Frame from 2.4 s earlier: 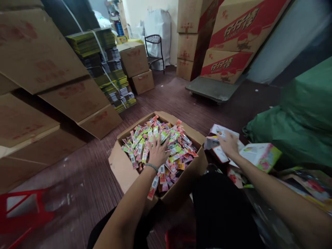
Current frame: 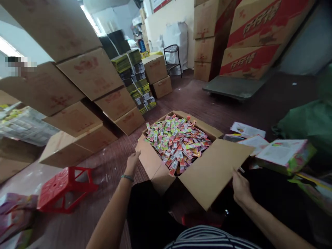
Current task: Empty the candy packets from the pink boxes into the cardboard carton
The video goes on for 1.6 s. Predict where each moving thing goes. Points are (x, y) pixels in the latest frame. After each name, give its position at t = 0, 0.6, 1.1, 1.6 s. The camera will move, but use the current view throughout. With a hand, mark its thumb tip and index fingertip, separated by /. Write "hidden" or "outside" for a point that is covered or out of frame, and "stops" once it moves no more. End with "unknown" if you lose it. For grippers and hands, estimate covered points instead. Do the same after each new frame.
large cardboard carton: (182, 154) (180, 141) (182, 141) (182, 138)
right hand: (231, 164)/(225, 164) (187, 144)/(182, 136) (187, 145)/(185, 142) (185, 142)/(184, 138)

